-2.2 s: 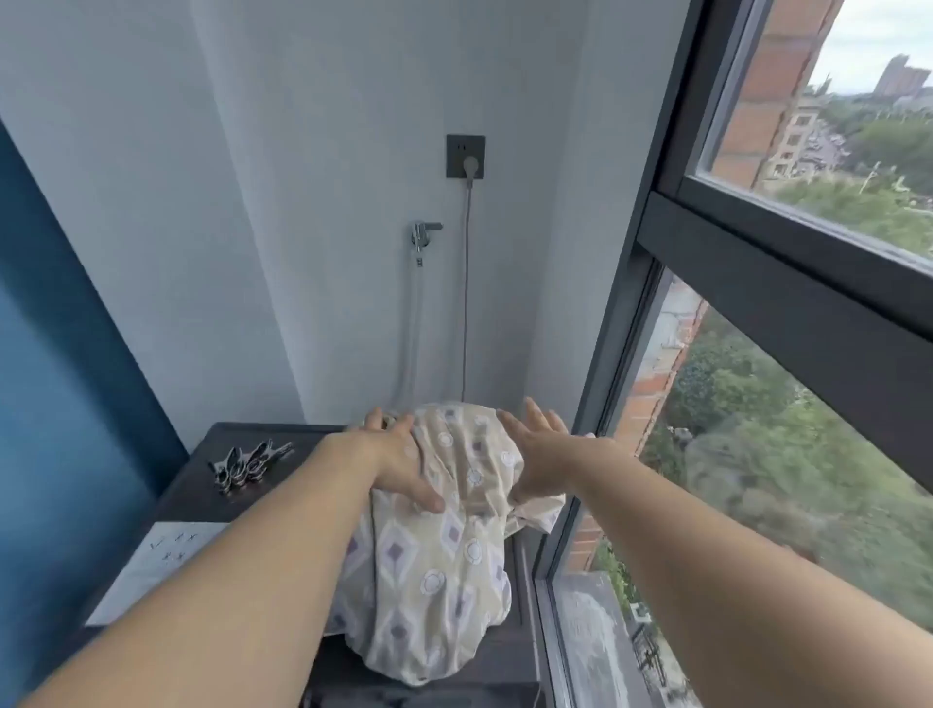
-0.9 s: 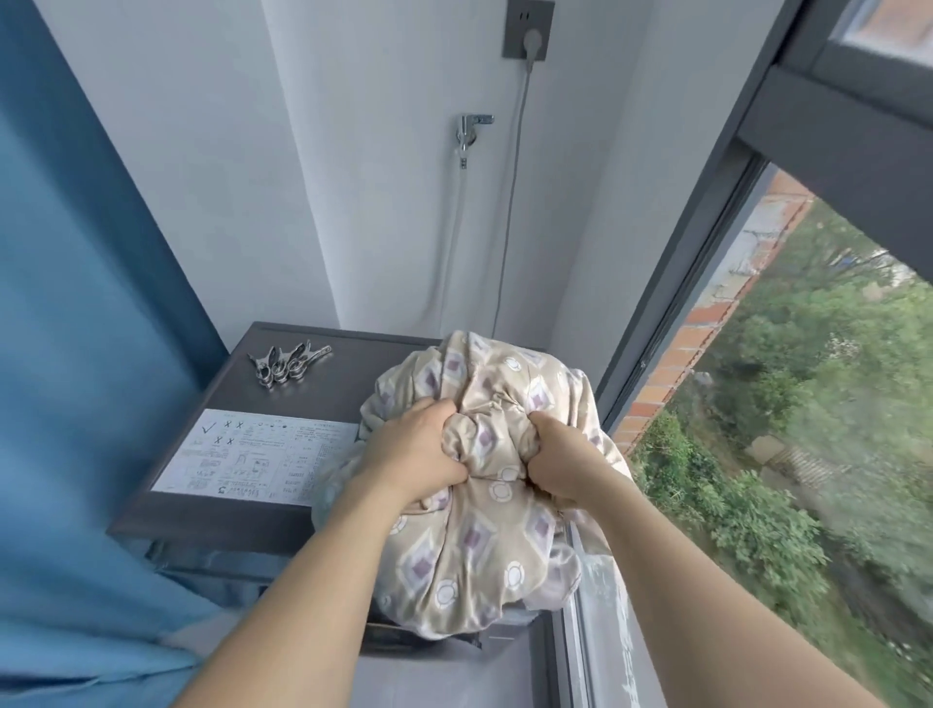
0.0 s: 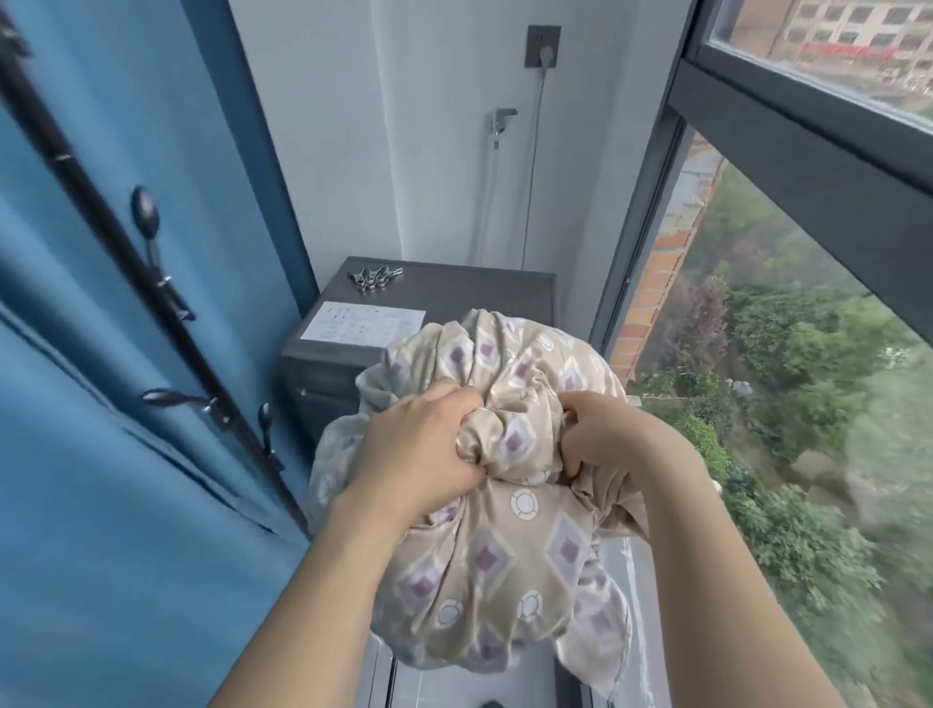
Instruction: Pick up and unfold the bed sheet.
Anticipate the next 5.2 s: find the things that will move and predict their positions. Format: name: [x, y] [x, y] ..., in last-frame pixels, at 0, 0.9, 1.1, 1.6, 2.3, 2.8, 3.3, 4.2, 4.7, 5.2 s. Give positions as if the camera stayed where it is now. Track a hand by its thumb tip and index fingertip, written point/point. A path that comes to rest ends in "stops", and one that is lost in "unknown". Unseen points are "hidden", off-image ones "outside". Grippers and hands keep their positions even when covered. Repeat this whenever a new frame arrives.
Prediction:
right hand: [578, 454]/[552, 425] outside unknown

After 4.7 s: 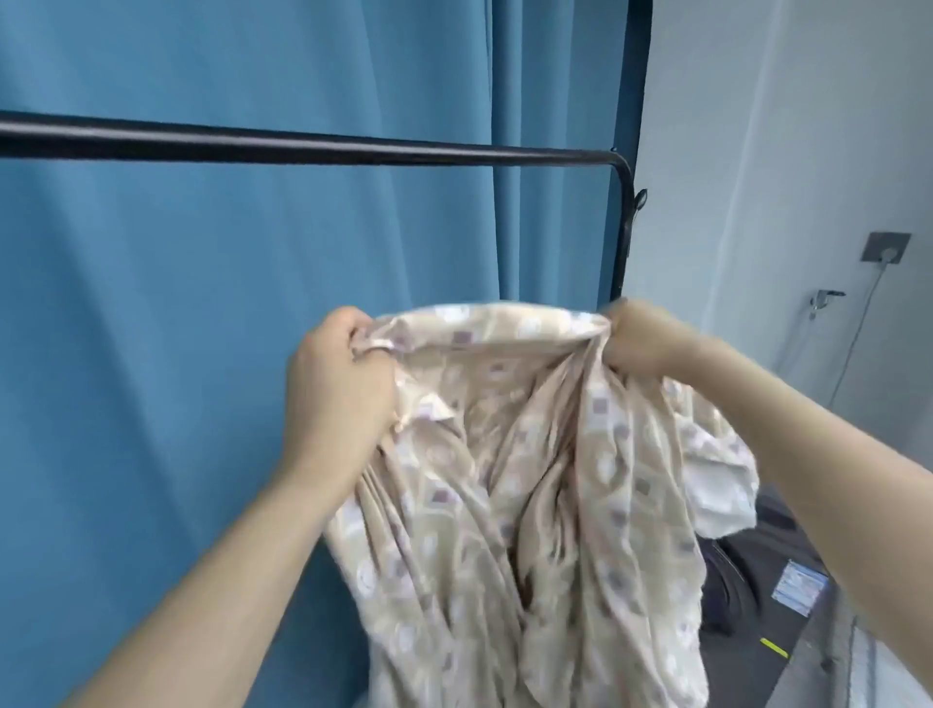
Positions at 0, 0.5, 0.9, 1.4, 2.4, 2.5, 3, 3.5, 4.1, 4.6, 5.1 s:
beige patterned bed sheet: [532, 504] [488, 502] [459, 484] [508, 489] [555, 480] [552, 486] [520, 423] [455, 502] [416, 529] [354, 585] [361, 593]
left hand: [380, 371]/[394, 367] [373, 357]/[381, 364] [352, 331]/[363, 332] [405, 397]/[418, 403] [558, 524]/[580, 510] [538, 572]/[534, 558] [384, 357]/[386, 351] [353, 376]/[339, 384] [311, 437]/[308, 445] [204, 373]/[204, 376] [261, 506]/[263, 508]
right hand: [601, 349]/[604, 357] [595, 370]/[524, 380] [464, 316]/[480, 331] [492, 297]/[512, 271] [559, 274]/[545, 276] [595, 250]/[566, 245] [598, 244]/[597, 201] [545, 395]/[516, 398] [517, 305]/[504, 316] [390, 413]/[381, 437] [326, 353]/[304, 393]

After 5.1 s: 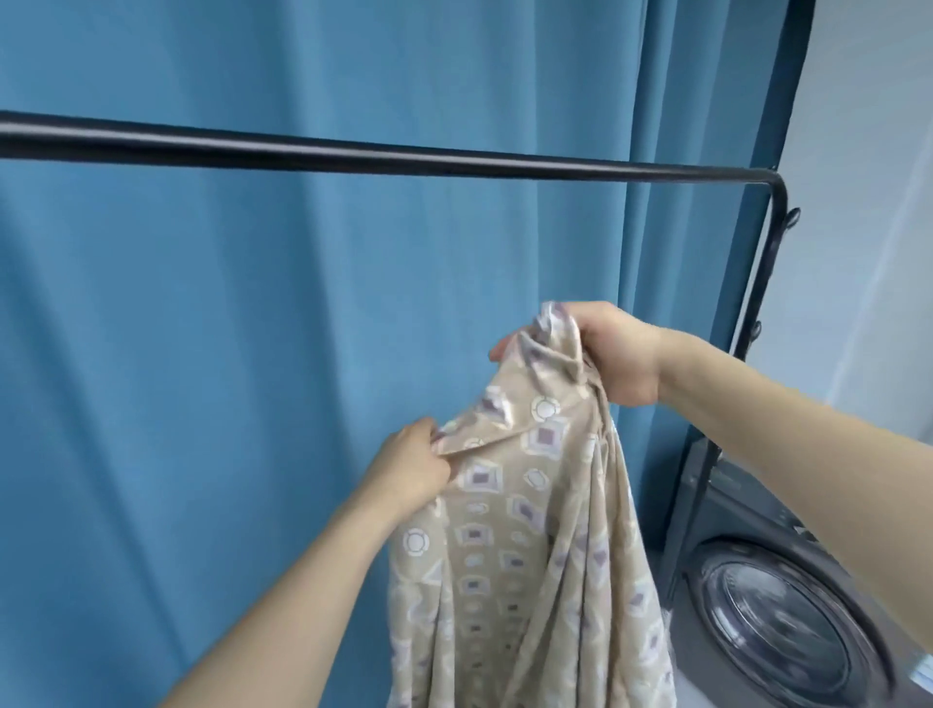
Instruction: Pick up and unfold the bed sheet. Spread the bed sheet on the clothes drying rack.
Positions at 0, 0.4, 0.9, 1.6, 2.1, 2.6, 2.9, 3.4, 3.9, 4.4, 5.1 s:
beige patterned bed sheet: [525, 533] [538, 495] [526, 575] [516, 606] [363, 631] [347, 474] [311, 380] [289, 142] [336, 34] outside [288, 169]
left hand: [433, 454]/[437, 455] [469, 375]/[439, 378] [425, 569]/[417, 567] [384, 575]/[384, 585] [265, 495]/[254, 501] [178, 252]/[216, 202] [81, 26]/outside outside outside outside [201, 18]/outside
right hand: [525, 330]/[501, 360] [617, 295]/[619, 287] [608, 419]/[609, 416] [565, 371]/[549, 376] [405, 399]/[418, 411] [408, 230]/[403, 225] [373, 40]/[401, 69] outside outside outside [308, 75]/[294, 50]

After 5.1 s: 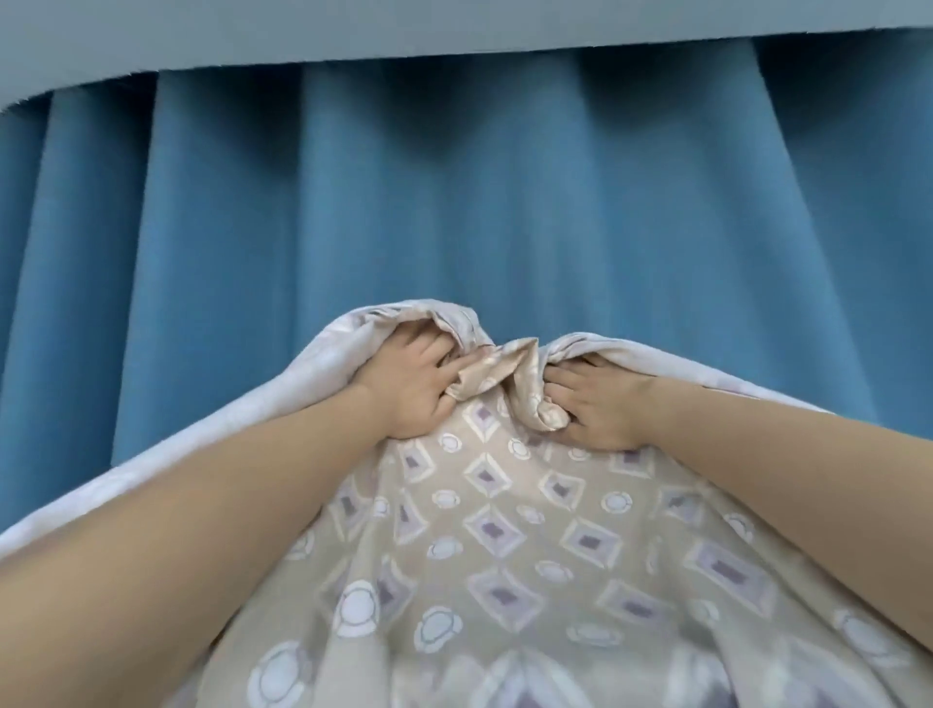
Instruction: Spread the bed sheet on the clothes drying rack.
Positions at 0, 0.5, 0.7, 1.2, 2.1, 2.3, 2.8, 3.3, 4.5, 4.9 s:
beige patterned bed sheet: [510, 540] [532, 698] outside outside outside outside outside outside outside outside
left hand: [455, 389]/[475, 350] [464, 555]/[462, 551] [453, 534]/[456, 549] [451, 643]/outside [158, 586]/[104, 670] [32, 703]/[78, 615] outside outside outside outside
right hand: [543, 426]/[533, 388] [593, 560]/[577, 538] unknown

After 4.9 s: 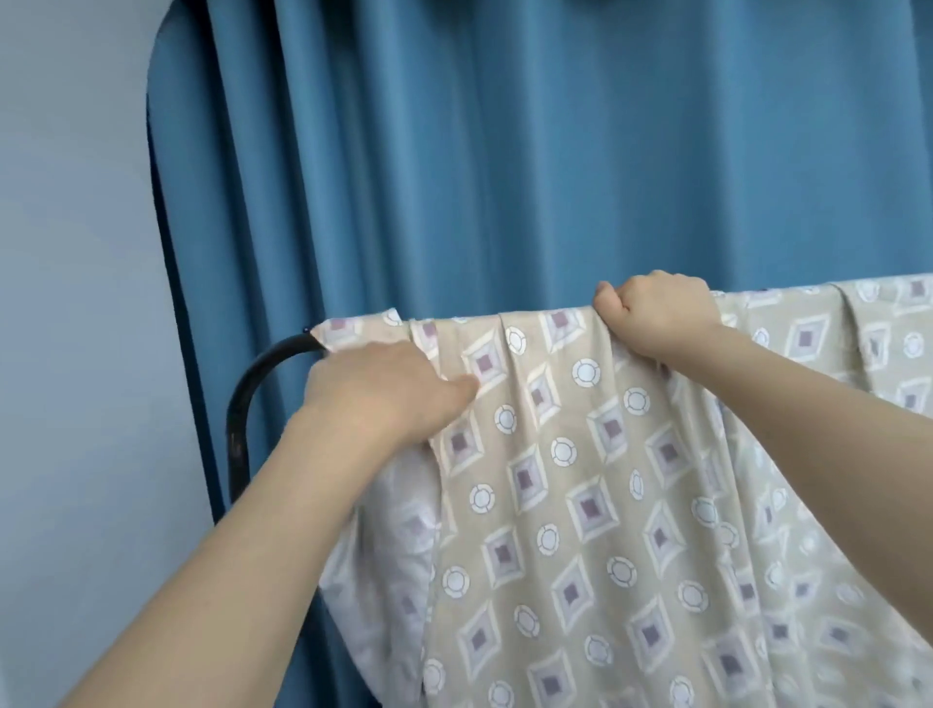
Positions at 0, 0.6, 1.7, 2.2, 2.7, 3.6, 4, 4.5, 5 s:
beige patterned bed sheet: [627, 496] [585, 460] [738, 477] [833, 472] [928, 398] outside outside outside outside
left hand: [469, 375]/[412, 396] [361, 161]/[369, 161] [864, 269]/[810, 289] outside/[898, 288] outside outside outside outside outside
right hand: [606, 279]/[639, 324] [600, 277]/[634, 326] outside outside outside outside outside outside outside

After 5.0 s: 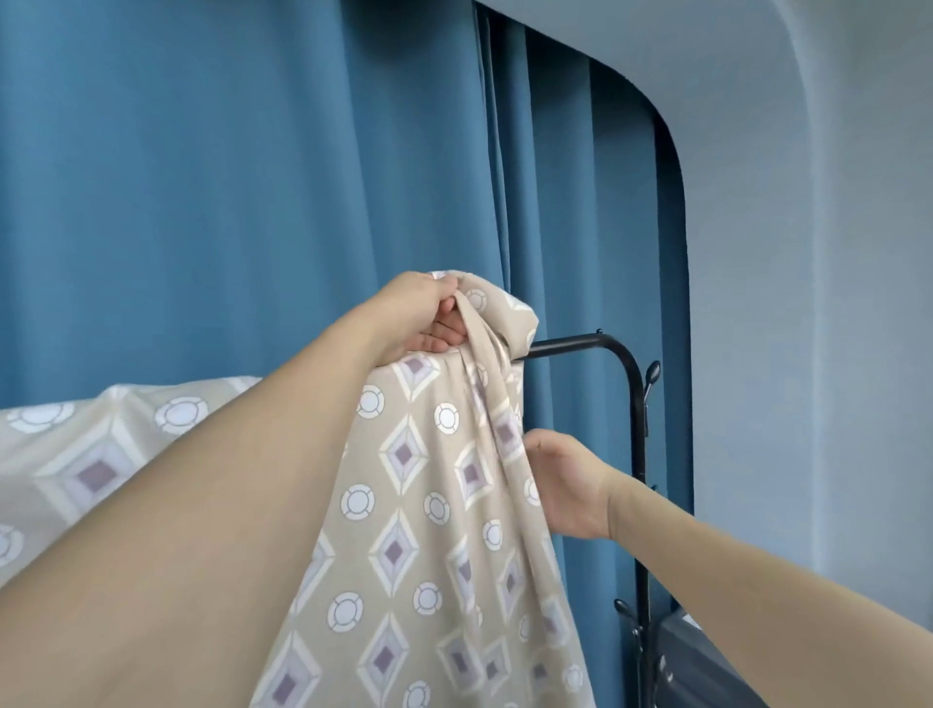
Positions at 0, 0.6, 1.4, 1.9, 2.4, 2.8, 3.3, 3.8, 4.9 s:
beige patterned bed sheet: [379, 526] [421, 496] [464, 446] [512, 436] [519, 445] [523, 419] [536, 433] [567, 454] [520, 473]
left hand: [453, 276]/[448, 307] [411, 294]/[422, 313] [447, 195]/[443, 195] [556, 255]/[528, 287] [564, 279]/[567, 280] [561, 180]/[559, 181] [531, 246]/[528, 249] [633, 344]/[613, 326] [558, 318]/[550, 327]
right hand: [504, 456]/[466, 460] [583, 328]/[573, 345] [569, 466]/[548, 469] [614, 178]/[596, 214] [614, 211]/[600, 238] [618, 372]/[608, 388] [636, 339]/[618, 357] [633, 240]/[621, 253] [640, 360]/[652, 368]

